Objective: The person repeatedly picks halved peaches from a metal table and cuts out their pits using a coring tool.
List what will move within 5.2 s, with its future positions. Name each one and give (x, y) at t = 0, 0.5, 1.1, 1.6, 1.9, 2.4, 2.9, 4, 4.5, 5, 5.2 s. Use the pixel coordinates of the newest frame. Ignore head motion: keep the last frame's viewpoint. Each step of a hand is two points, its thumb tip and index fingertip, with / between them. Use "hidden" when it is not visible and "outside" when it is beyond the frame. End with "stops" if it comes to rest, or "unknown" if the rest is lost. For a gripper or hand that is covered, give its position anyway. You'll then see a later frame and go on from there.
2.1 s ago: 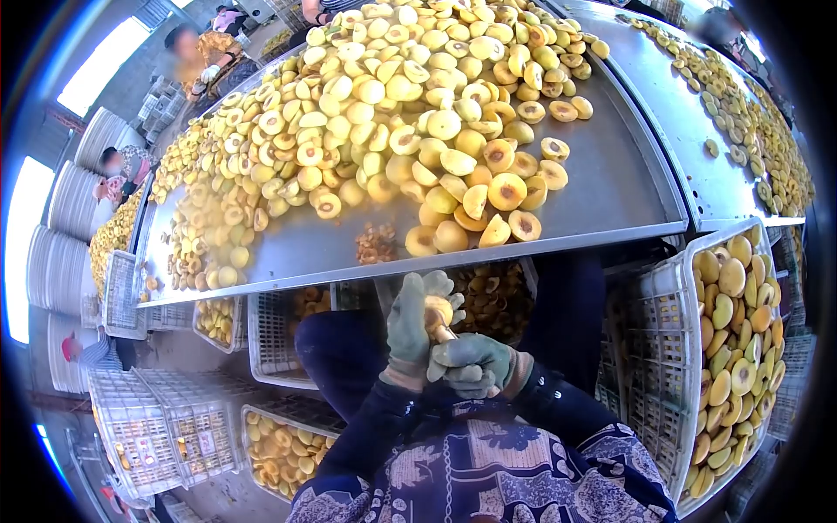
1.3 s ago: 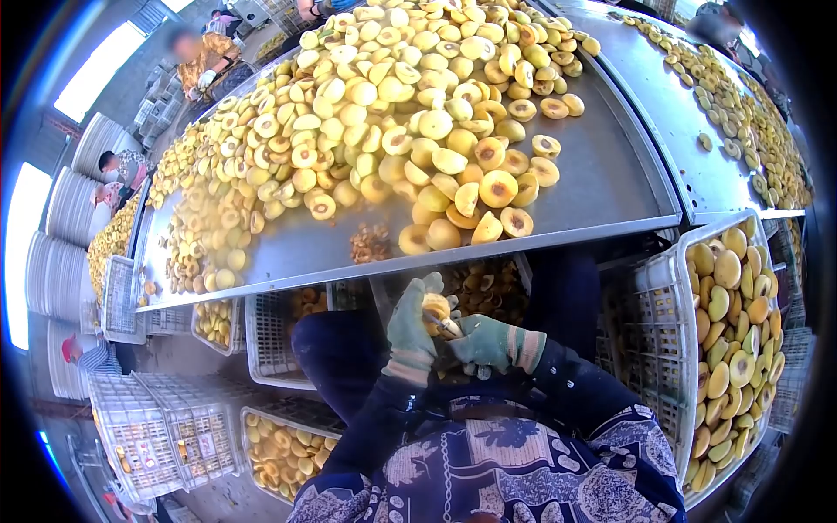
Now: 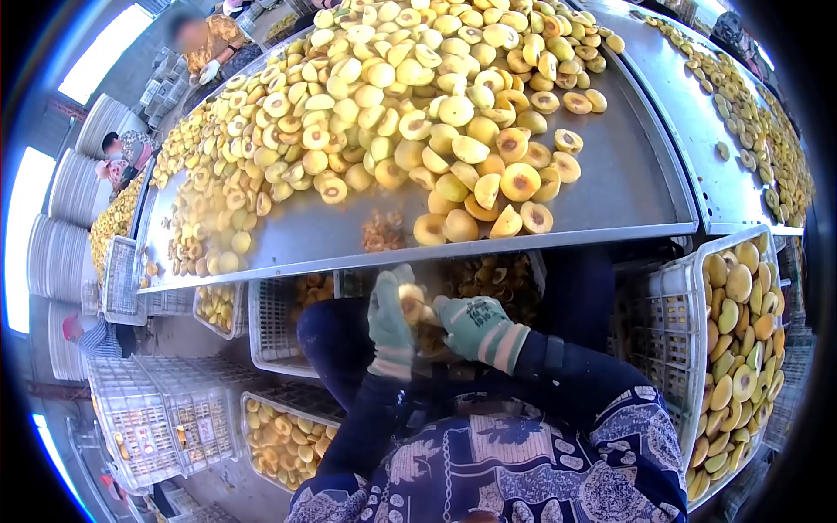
metal coring tool: (429, 314) (434, 314) (431, 318) (447, 330) (454, 330) (460, 286) (478, 282) (450, 321) (461, 330) (479, 298) (488, 296)
yellow peach half: (412, 302) (420, 298) (427, 297) (444, 308) (440, 305) hidden hidden hidden hidden hidden hidden
yellow peach half: (430, 229) (430, 229) (430, 229) (430, 229) (430, 229) (430, 229) (412, 227) (436, 293) (444, 306) hidden hidden
left hand: (383, 277)/(404, 272) (394, 271)/(417, 263) (404, 271)/(421, 257) (426, 269)/(451, 272) (407, 270)/(424, 264) (353, 249)/(342, 235) (419, 222)/(416, 208) (406, 273)/(427, 256) (417, 276)/(431, 259) (375, 234)/(362, 213) (504, 195)/(492, 163)
right hand: (442, 338)/(445, 320) (428, 331)/(429, 313) (431, 333)/(425, 360) (456, 344)/(454, 364) (464, 339)/(462, 366) (448, 300)/(453, 303) (459, 299)/(457, 296) (435, 346)/(433, 346) (468, 346)/(465, 374) (463, 317)/(463, 324) (472, 313)/(476, 323)

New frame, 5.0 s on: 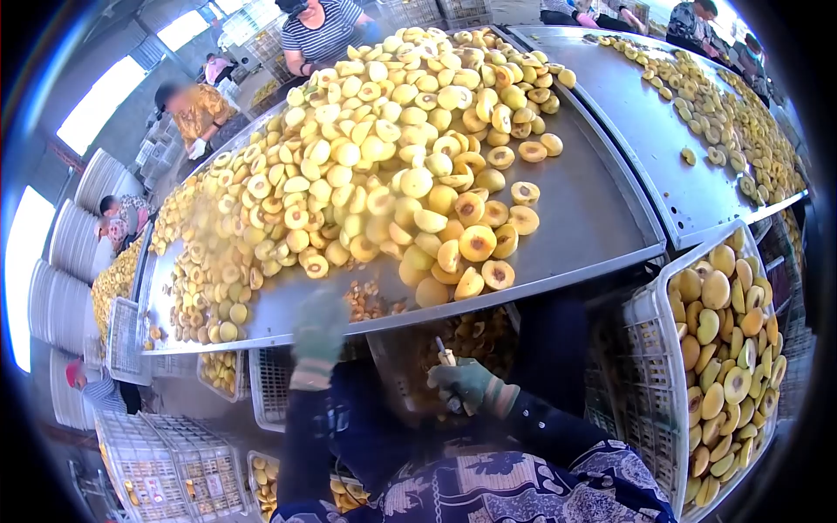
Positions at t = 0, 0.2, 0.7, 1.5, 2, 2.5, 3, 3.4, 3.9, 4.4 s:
metal coring tool: (446, 356) (453, 353) (465, 310) (429, 379) (433, 385) (424, 396) (417, 399) (407, 396) (433, 360) (465, 351)
yellow peach half: (449, 255) (449, 255) (430, 319) (416, 365) (420, 371) (416, 379) (416, 379) (413, 371) hidden hidden
left hand: (349, 308)/(336, 291) (458, 261)/(446, 232) (408, 312)/(420, 295) (388, 349)/(407, 334) (399, 348)/(417, 336) (396, 354)/(415, 345) (394, 357)/(412, 348) (387, 358)/(396, 341) (280, 347)/(270, 336) (445, 293)/(424, 284)
right hand: (433, 374)/(434, 380) (439, 370)/(444, 378) (442, 320)/(435, 320) (419, 403)/(417, 377) (420, 410)/(419, 404) (413, 420)/(420, 424) (414, 415)/(414, 432) (415, 406)/(405, 426) (441, 368)/(428, 384) (448, 364)/(446, 377)

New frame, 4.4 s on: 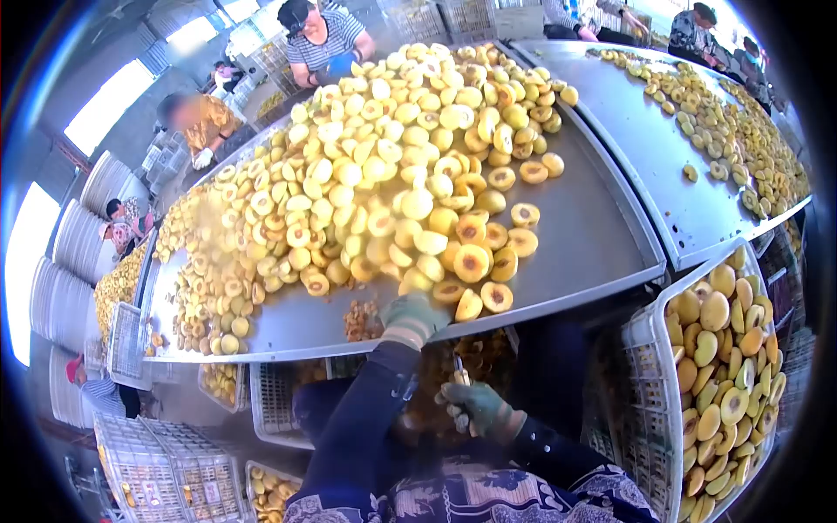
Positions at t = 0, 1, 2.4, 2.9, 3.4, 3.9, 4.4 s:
metal coring tool: (460, 374) (414, 385) (448, 381) (466, 373) (427, 348) (410, 380) (406, 406)
yellow peach half: (421, 330) (398, 371) hidden hidden hidden hidden hidden
yellow peach half: hidden hidden hidden hidden (414, 322) (392, 362) (399, 381)
left hand: (443, 316)/(422, 306) (369, 358)/(399, 341) (281, 357)/(268, 352) (454, 280)/(443, 260) (392, 313)/(405, 309) (363, 353)/(391, 336) (375, 356)/(404, 354)
right hand: (444, 386)/(441, 398) (402, 407)/(394, 386) (432, 392)/(428, 405) (449, 385)/(445, 396) (413, 365)/(415, 360) (398, 401)/(388, 384) (393, 426)/(397, 428)

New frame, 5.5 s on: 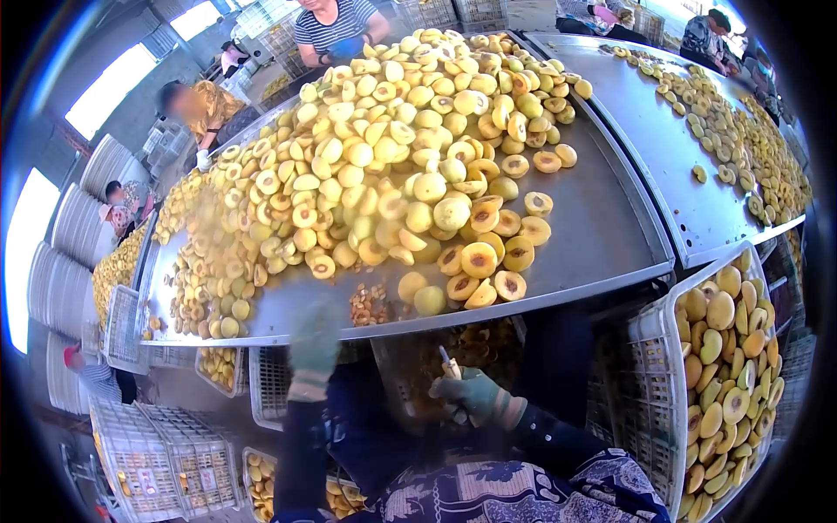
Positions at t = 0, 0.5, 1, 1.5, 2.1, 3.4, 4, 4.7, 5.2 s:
metal coring tool: (450, 366) (473, 358) (467, 368) (413, 379) (427, 394) (408, 404) (438, 366) (430, 352) (445, 373)
greenish-yellow peach half: (429, 299) (434, 293) (408, 286) (379, 373) (402, 388) (377, 373) hidden hidden hidden
yellow peach half: (412, 286) (412, 286) (412, 286) (412, 286) (412, 286) (412, 286) (412, 286) (410, 342) (427, 364)
left hand: (341, 314)/(335, 305) (443, 292)/(427, 284) (422, 292)/(414, 284) (357, 363)/(380, 332) (393, 372)/(411, 356) (387, 358)/(380, 344) (394, 293)/(373, 282) (393, 323)/(416, 310) (429, 353)/(435, 345)
right hand: (437, 382)/(436, 393) (453, 374)/(455, 379) (450, 385)/(450, 388) (397, 397)/(398, 388) (417, 421)/(414, 407) (422, 418)/(409, 434) (423, 381)/(423, 390) (416, 371)/(417, 358) (434, 397)/(430, 383)

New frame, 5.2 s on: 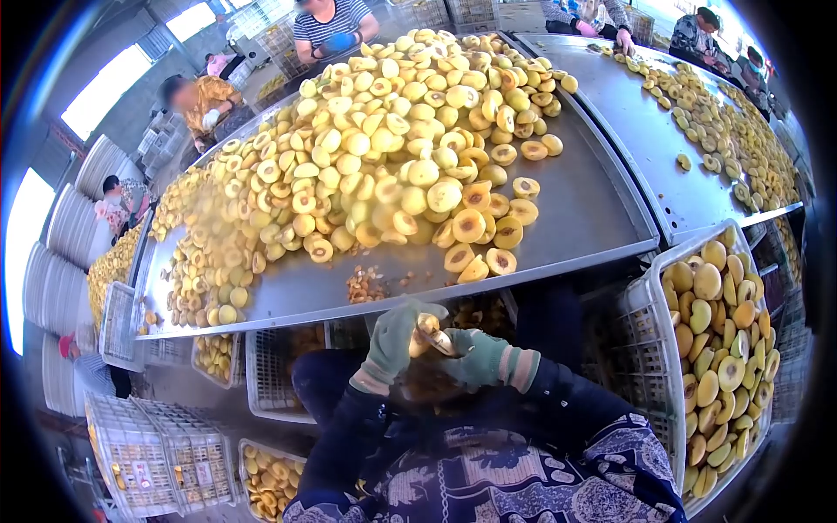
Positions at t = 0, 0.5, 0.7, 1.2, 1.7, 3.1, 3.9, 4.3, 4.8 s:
metal coring tool: (441, 341) (437, 347) (435, 356) (410, 352) (435, 321) (418, 342) (403, 362) (424, 346) (464, 339)
yellow peach half: hidden hidden hidden hidden hidden (403, 325) (377, 330) hidden hidden
yellow peach half: (459, 258) (459, 258) (459, 258) (459, 258) (459, 258) (459, 258) (459, 258) (453, 263) (445, 271)
left hand: (425, 320)/(430, 314) (406, 312)/(427, 305) (407, 314)/(428, 310) (385, 316)/(385, 296) (311, 291)/(301, 276) (376, 305)/(399, 291) (384, 317)/(374, 301) (279, 331)/(267, 325) (474, 252)/(450, 251)
right hand: (431, 364)/(426, 353) (426, 372)/(418, 364) (426, 383)/(420, 378) (421, 369)/(406, 387) (422, 337)/(416, 348) (406, 362)/(396, 341) (424, 374)/(416, 395) (426, 367)/(426, 374) (449, 357)/(450, 368)

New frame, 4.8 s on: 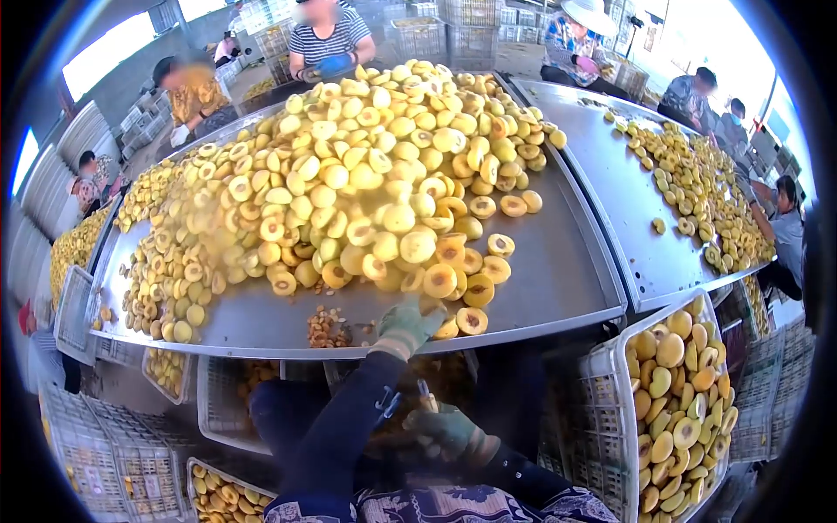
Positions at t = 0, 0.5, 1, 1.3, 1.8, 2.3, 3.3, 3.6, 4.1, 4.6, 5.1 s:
metal coring tool: (428, 400) (428, 371) (394, 401) (379, 415) (375, 421) (375, 428) (444, 384) (425, 365) (383, 397) (379, 413) (373, 421)
yellow peach half: (411, 327) (402, 337) (379, 385) (364, 396) (369, 395) (374, 397) hidden hidden hidden hidden hidden
large yellow peach half: (439, 280) (439, 280) (439, 280) (439, 280) (439, 280) (439, 280) (429, 313) (402, 342) (369, 380) (365, 397) (376, 396)
left hand: (443, 311)/(418, 304) (403, 336)/(400, 316) (347, 372)/(370, 354) (336, 377)/(362, 371) (340, 372)/(365, 372) (352, 376)/(372, 375) (432, 320)/(428, 297) (401, 334)/(401, 322) (333, 364)/(358, 343) (336, 376)/(362, 364) (353, 375)/(367, 363)
right hand: (411, 417)/(411, 426) (413, 383)/(409, 383) (376, 415)/(373, 396) (364, 428)/(355, 409) (367, 443)/(359, 442) (373, 447)/(367, 460) (427, 399)/(424, 406) (410, 381)/(407, 372) (372, 415)/(370, 401) (369, 434)/(368, 422) (378, 437)/(368, 455)

